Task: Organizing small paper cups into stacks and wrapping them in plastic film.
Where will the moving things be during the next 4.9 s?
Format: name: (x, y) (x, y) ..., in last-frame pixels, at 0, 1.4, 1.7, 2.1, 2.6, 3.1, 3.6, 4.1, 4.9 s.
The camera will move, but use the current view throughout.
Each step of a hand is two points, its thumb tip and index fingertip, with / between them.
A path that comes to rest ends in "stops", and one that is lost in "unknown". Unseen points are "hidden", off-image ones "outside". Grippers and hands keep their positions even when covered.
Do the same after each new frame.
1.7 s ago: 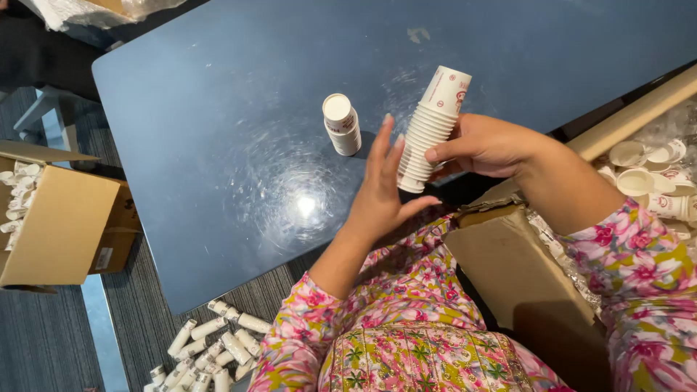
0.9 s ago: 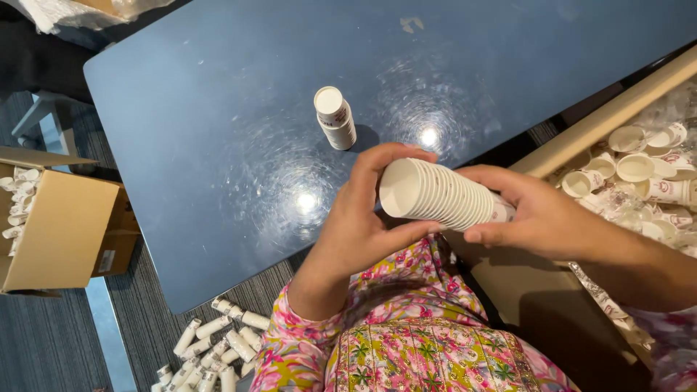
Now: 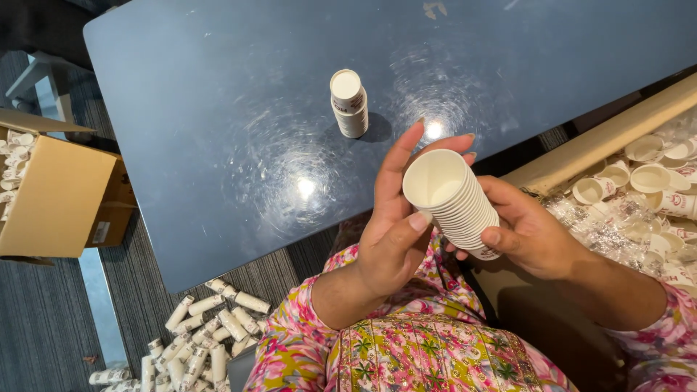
left hand: (424, 213)/(416, 131) (444, 222)/(410, 132) (444, 223)/(410, 131) (446, 226)/(410, 133) (448, 230)/(410, 134) (448, 229)/(409, 132) (451, 235)/(411, 131) (452, 240)/(409, 136) (454, 243)/(408, 145)

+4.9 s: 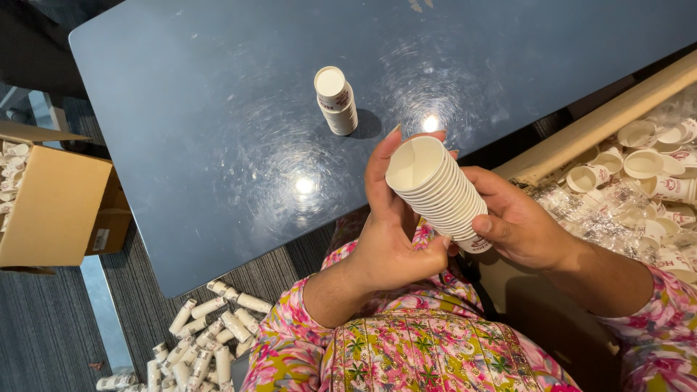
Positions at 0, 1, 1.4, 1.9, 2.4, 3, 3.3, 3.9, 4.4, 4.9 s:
tall stack of white paper cups: (439, 193) (439, 192) (440, 191) (442, 190) (442, 187) (424, 111) (389, 98) (378, 96) (358, 90) (358, 90)
left hand: (443, 238)/(391, 141) (444, 238)/(389, 143) (449, 238)/(392, 142) (451, 241)/(390, 141) (449, 238)/(395, 140) (403, 141)/(385, 121) (397, 133)/(394, 116) (389, 156)/(387, 135) (445, 183)/(449, 170) (589, 183)/(596, 156)
right hand: (482, 218)/(443, 179) (483, 218)/(445, 181) (484, 218)/(444, 182) (486, 215)/(444, 180) (484, 212)/(444, 175) (436, 123)/(437, 82) (395, 99)/(388, 65) (385, 104)/(372, 54) outside (555, 158)/(559, 155)

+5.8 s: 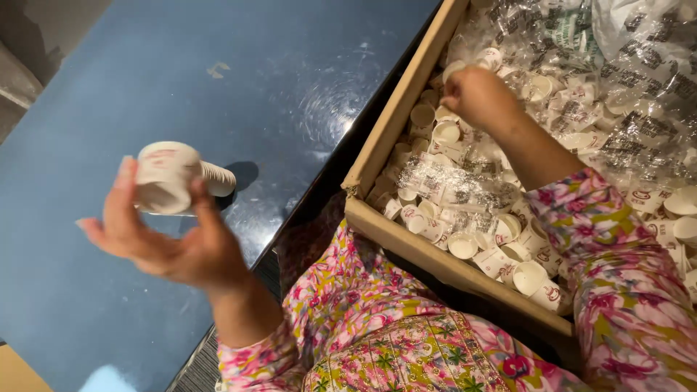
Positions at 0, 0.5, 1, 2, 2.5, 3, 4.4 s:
white paper cup with red print: hidden hidden (441, 123) (169, 180) hidden hidden hidden
left hand: (201, 168)/(134, 173) (185, 160)/(134, 153) (304, 188)/(256, 161) (202, 178)/(136, 163) (216, 181)/(151, 160) (227, 190)/(134, 195) (381, 247)/(319, 199)
right hand: (442, 107)/(450, 96) (455, 131)/(451, 126) (453, 110)/(451, 103) (429, 160)/(423, 138) (438, 131)/(440, 112) (442, 141)/(448, 123) (364, 198)/(365, 186)

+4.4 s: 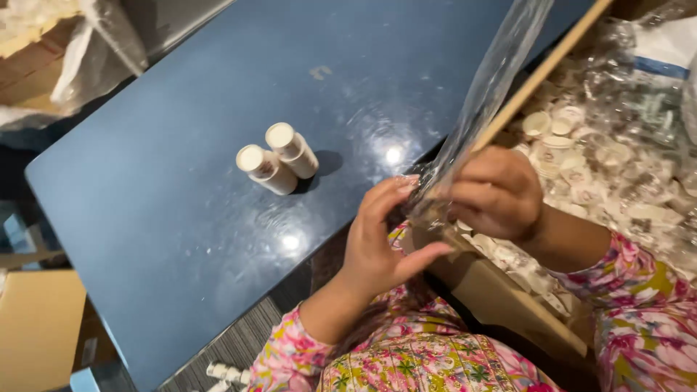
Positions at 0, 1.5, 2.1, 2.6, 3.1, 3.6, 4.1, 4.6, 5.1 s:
tall stack of white paper cups: (267, 170) (275, 189) (254, 195) (151, 148) (169, 173) (300, 157) (359, 194) (339, 235) (308, 269)
clear plastic sleeve: (479, 103) (198, 275) (197, 237) (219, 245) (223, 280) (324, 271) (352, 264) (344, 251) (330, 254)
left hand: (446, 248)/(403, 189) (160, 250)/(133, 234) (162, 236)/(134, 223) (184, 225)/(156, 199) (205, 230)/(140, 194) (309, 195)/(218, 167) (368, 245)/(329, 166) (379, 255)/(312, 178) (342, 285)/(278, 231)
right hand: (441, 200)/(447, 188) (279, 202)/(267, 203) (275, 211)/(232, 199) (171, 142)/(133, 105) (189, 200)/(168, 123) (317, 163)/(298, 126) (382, 227)/(364, 128) (371, 240)/(360, 234) (307, 196)/(291, 180)

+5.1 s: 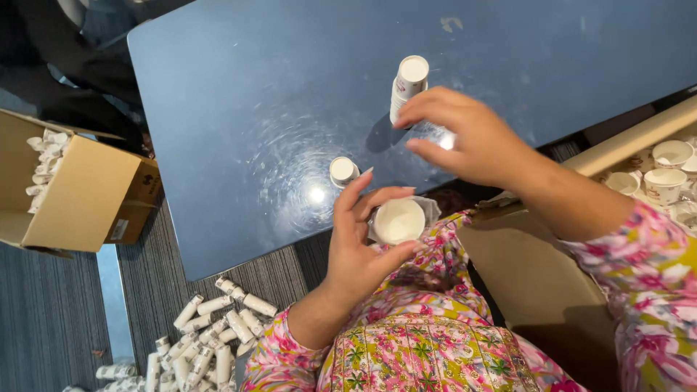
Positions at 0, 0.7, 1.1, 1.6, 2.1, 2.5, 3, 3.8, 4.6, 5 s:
tall stack of white paper cups: (400, 222) (370, 195) (366, 187) (370, 186) (386, 201) (388, 200) (386, 206) (310, 192) (393, 183) (395, 185)
clear plastic sleeve: (419, 216) (376, 181) (369, 171) (372, 175) (384, 198) (386, 198) (390, 200) (303, 178) (391, 190) (392, 191)
short stack of white paper cups: (344, 172) (344, 172) (344, 172) (344, 172) (344, 172) (344, 172) (344, 172) (381, 174) (410, 148) (402, 168)
few nested white paper cups: hidden (407, 117) (414, 97) (387, 113) (397, 164) (398, 180) hidden hidden hidden hidden
left hand: (421, 250)/(374, 175) (372, 182)/(343, 159) (356, 162)/(352, 153) (356, 156)/(352, 151) (386, 180)/(380, 179) (387, 174)/(382, 173) (393, 222)/(385, 174) (325, 209)/(286, 169) (407, 198)/(377, 154) (409, 195)/(381, 154)
right hand: (411, 150)/(401, 128) (412, 115)/(390, 88) (446, 86)/(428, 87) (404, 138)/(413, 119) (411, 190)/(415, 169) (404, 214)/(402, 193) (407, 210)/(405, 200) (384, 188)/(354, 156) (434, 167)/(439, 146) (425, 183)/(424, 167)

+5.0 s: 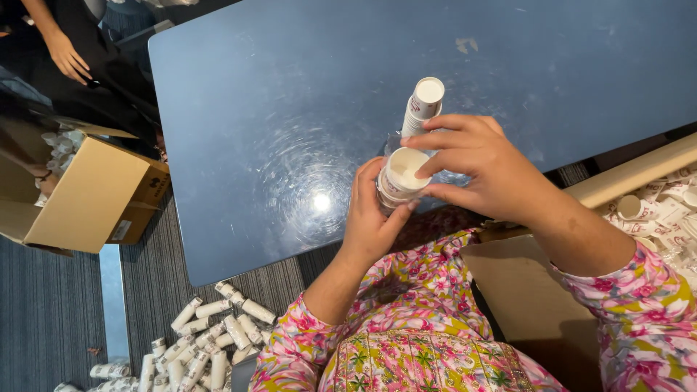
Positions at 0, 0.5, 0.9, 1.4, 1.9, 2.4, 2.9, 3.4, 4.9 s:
tall stack of white paper cups: (397, 191) (401, 191) (389, 190) (382, 190) (412, 173) (412, 187) (407, 197) (412, 191) (450, 223)
clear plastic sleeve: (394, 196) (403, 198) (392, 194) (389, 177) (418, 168) (412, 176) (419, 180) (434, 171) (446, 219)
left hand: (411, 201)/(385, 160) (412, 207)/(388, 162) (384, 192)/(384, 163) (382, 188)/(386, 178) (370, 203)/(354, 172) (416, 204)/(392, 160) (429, 231)/(387, 173) (424, 217)/(398, 172) (438, 197)/(436, 175)
right hand: (427, 190)/(427, 174) (429, 192)/(409, 187) (423, 202)/(412, 185) (424, 199)/(419, 184) (431, 182)/(427, 173) (433, 171)/(435, 159) (438, 207)/(445, 189) (438, 197)/(450, 166) (487, 226)/(483, 199)

